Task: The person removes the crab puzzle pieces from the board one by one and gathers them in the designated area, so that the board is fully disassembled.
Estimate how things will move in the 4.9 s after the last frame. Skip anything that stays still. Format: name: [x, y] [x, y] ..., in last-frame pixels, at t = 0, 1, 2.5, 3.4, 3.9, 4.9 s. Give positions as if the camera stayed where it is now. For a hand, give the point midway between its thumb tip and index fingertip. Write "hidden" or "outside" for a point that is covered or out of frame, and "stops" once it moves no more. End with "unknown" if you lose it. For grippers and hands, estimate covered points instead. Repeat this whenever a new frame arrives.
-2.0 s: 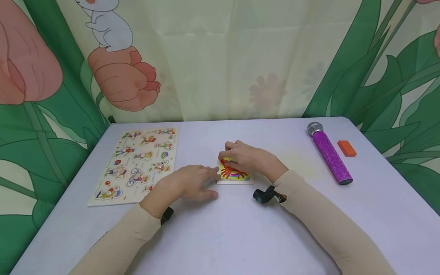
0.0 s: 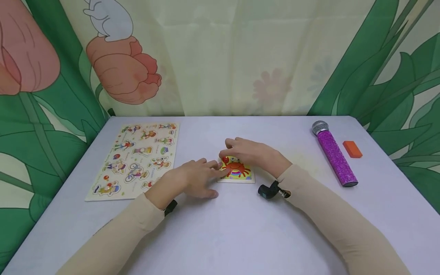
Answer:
jigsaw piece with open crab claw: [226, 160] [227, 156] [229, 155] [230, 147] [243, 138] [254, 136]
left hand: [226, 184] [226, 184] [226, 184] [226, 183] [236, 173] [229, 172]
right hand: [231, 160] [227, 157] [229, 157] [231, 150] [243, 140] [255, 139]

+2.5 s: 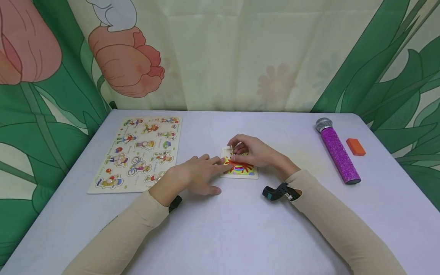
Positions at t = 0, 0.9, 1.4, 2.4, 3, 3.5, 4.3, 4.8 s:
jigsaw piece with open crab claw: [232, 150] [234, 143] [247, 134] [259, 133] [263, 135] [261, 140] [259, 144] [257, 146]
left hand: [229, 180] [229, 179] [239, 169] [232, 168] [228, 172] stops
right hand: [232, 153] [234, 146] [247, 136] [259, 135] [264, 138] [262, 142] [261, 146] [259, 146]

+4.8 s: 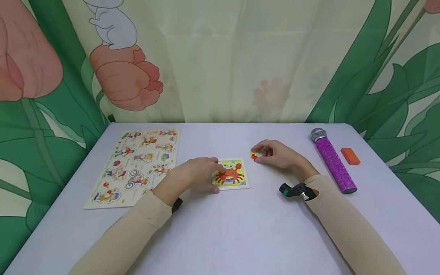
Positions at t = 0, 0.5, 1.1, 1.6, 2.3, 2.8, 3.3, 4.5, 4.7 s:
left hand: [225, 183] [222, 184] [221, 190] stops
right hand: [257, 156] [257, 155] [243, 154] [230, 162] [225, 167] [225, 168] [225, 166] [232, 164] [233, 161]

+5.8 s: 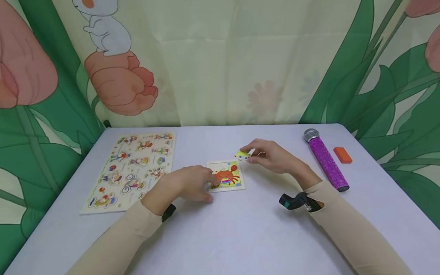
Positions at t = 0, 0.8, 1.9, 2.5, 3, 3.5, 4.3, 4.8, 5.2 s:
jigsaw piece with crab eyes: [242, 155] [259, 155] [263, 157] [262, 157] [260, 157] [260, 157] hidden hidden hidden
right hand: [247, 157] [264, 156] [267, 157] [267, 158] [267, 154] [262, 152] [239, 158] [233, 164] [231, 170]

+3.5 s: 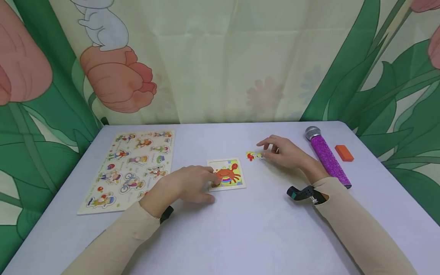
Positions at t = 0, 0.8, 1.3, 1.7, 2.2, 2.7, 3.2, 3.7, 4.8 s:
right hand: [263, 151] [240, 157] [234, 163] [232, 168] [231, 169] [232, 168] [232, 167] [235, 163] [235, 171]

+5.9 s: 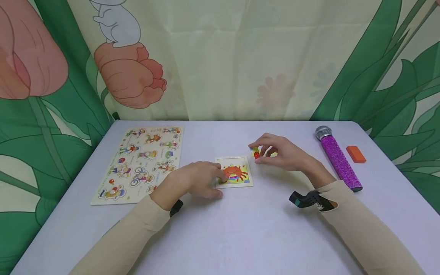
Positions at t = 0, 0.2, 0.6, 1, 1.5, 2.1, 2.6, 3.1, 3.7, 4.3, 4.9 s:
jigsaw piece with round crab claw: [256, 153] [260, 152] [271, 150] [275, 147] [283, 149] [288, 155] [288, 155] [288, 155] hidden hidden hidden
right hand: [255, 155] [261, 153] [272, 152] [276, 149] [282, 150] [289, 155] [288, 157] [287, 156] [278, 155] [259, 154] [241, 159]

